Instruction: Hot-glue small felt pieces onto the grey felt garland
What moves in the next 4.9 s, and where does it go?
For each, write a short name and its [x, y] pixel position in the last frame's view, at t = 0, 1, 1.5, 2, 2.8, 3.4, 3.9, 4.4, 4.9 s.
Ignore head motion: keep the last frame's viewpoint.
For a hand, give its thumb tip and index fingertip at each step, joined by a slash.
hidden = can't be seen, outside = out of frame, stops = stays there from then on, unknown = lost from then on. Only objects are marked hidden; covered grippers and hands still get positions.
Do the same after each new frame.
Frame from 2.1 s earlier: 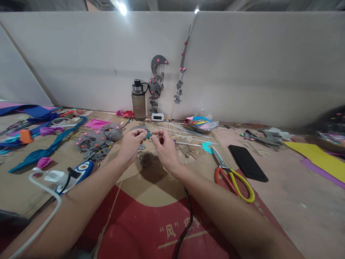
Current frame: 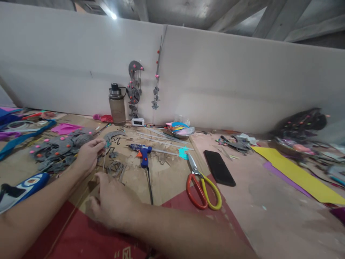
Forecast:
grey string garland with teal felt star: [108, 145] [108, 143] [98, 137] [97, 137] [109, 142] [111, 144] [106, 141] [110, 143] [125, 155]
blue hot glue gun: [143, 152] [143, 152] [143, 152] [143, 152] [143, 152] [136, 152] [147, 151] [152, 137] [145, 136]
left hand: [108, 143]/[105, 143] [107, 142]/[107, 141] [95, 135]/[95, 136] [96, 134]/[95, 136] [107, 140]/[106, 140] [111, 142]/[108, 143] [104, 138]/[103, 139] [110, 141]/[108, 143] [125, 152]/[124, 154]
right hand: [90, 200]/[95, 178] [93, 195]/[93, 174] [65, 247]/[45, 236] [62, 254]/[46, 244] [82, 209]/[77, 207] [123, 154]/[123, 154] [144, 159]/[149, 155] [139, 151]/[144, 144] [128, 149]/[140, 142]

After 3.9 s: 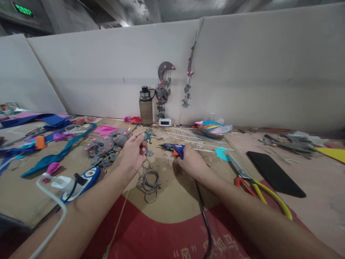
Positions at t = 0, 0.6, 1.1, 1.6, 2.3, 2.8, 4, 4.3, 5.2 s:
grey string garland with teal felt star: [148, 137] [151, 139] [167, 151] [167, 152] [168, 152] [150, 137] stops
blue hot glue gun: [177, 150] [184, 135] [177, 133] [178, 135] [176, 134] [174, 138] [174, 141] stops
left hand: [147, 134]/[144, 135] [151, 137]/[148, 139] [167, 148]/[165, 150] [167, 150]/[165, 152] [168, 148]/[167, 151] [151, 137]/[149, 137] stops
right hand: [180, 157]/[183, 153] [178, 147]/[181, 140] [170, 145]/[178, 138] [168, 147]/[176, 139] [172, 146]/[177, 138] [172, 150]/[173, 137] [171, 154]/[168, 143] stops

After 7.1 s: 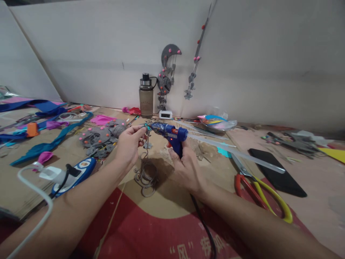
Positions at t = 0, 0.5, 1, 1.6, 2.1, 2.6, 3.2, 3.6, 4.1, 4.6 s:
blue hot glue gun: [175, 135] [174, 135] [174, 135] [173, 135] [178, 133] [176, 138] [175, 143] [182, 144] stops

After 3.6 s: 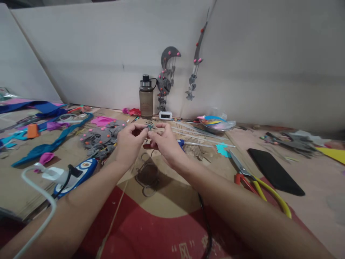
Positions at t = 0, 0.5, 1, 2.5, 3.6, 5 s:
grey string garland with teal felt star: [150, 127] [151, 129] [152, 131] [153, 135] [150, 134] [145, 136]
left hand: [148, 129]/[148, 128] [153, 128]/[150, 128] [153, 129]/[150, 131] [153, 134]/[154, 133] [152, 134]/[149, 132] [147, 135]/[143, 134]
right hand: [149, 131]/[156, 125] [155, 129]/[154, 129] [155, 129]/[155, 130] [156, 131]/[155, 133] [154, 134]/[156, 127] [144, 152]/[142, 158]

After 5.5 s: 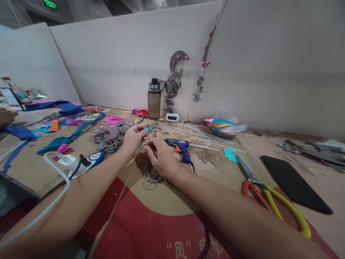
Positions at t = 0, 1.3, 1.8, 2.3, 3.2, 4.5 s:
grey string garland with teal felt star: [148, 129] [154, 132] [154, 132] [156, 133] [150, 130] [156, 129]
left hand: [150, 130]/[147, 129] [157, 131]/[152, 130] [156, 131]/[152, 130] [157, 132]/[154, 132] [152, 129]/[147, 129] [153, 130]/[154, 129]
right hand: [148, 147]/[147, 147] [160, 136]/[158, 138] [160, 135]/[158, 138] [159, 137]/[158, 140] [161, 136]/[160, 139] [154, 137]/[157, 134]

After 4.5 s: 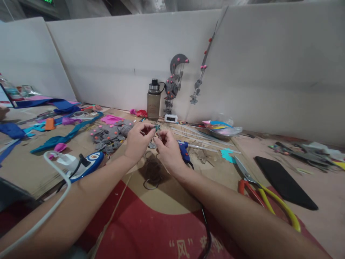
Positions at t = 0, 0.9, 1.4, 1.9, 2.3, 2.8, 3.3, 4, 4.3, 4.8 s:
grey string garland with teal felt star: [157, 129] [159, 130] [162, 132] [155, 129] [149, 128] stops
blue hot glue gun: [184, 149] [184, 149] [184, 149] [180, 146] [178, 144] [179, 142] [184, 119] [175, 125] [173, 127] [173, 128]
left hand: [154, 130]/[155, 128] [160, 131]/[157, 132] [163, 134]/[160, 132] [156, 130]/[152, 130] [149, 128]/[147, 128] [151, 128]/[148, 129] [151, 129]/[148, 131] [152, 128]/[148, 129] stops
right hand: [155, 137]/[159, 134] [162, 131]/[163, 133] [167, 128]/[165, 133] [166, 127]/[165, 132] [175, 149]/[183, 147] [179, 148]/[182, 149] [177, 130]/[177, 125] [171, 136]/[169, 133] [170, 138]/[168, 138] [170, 139]/[168, 134]

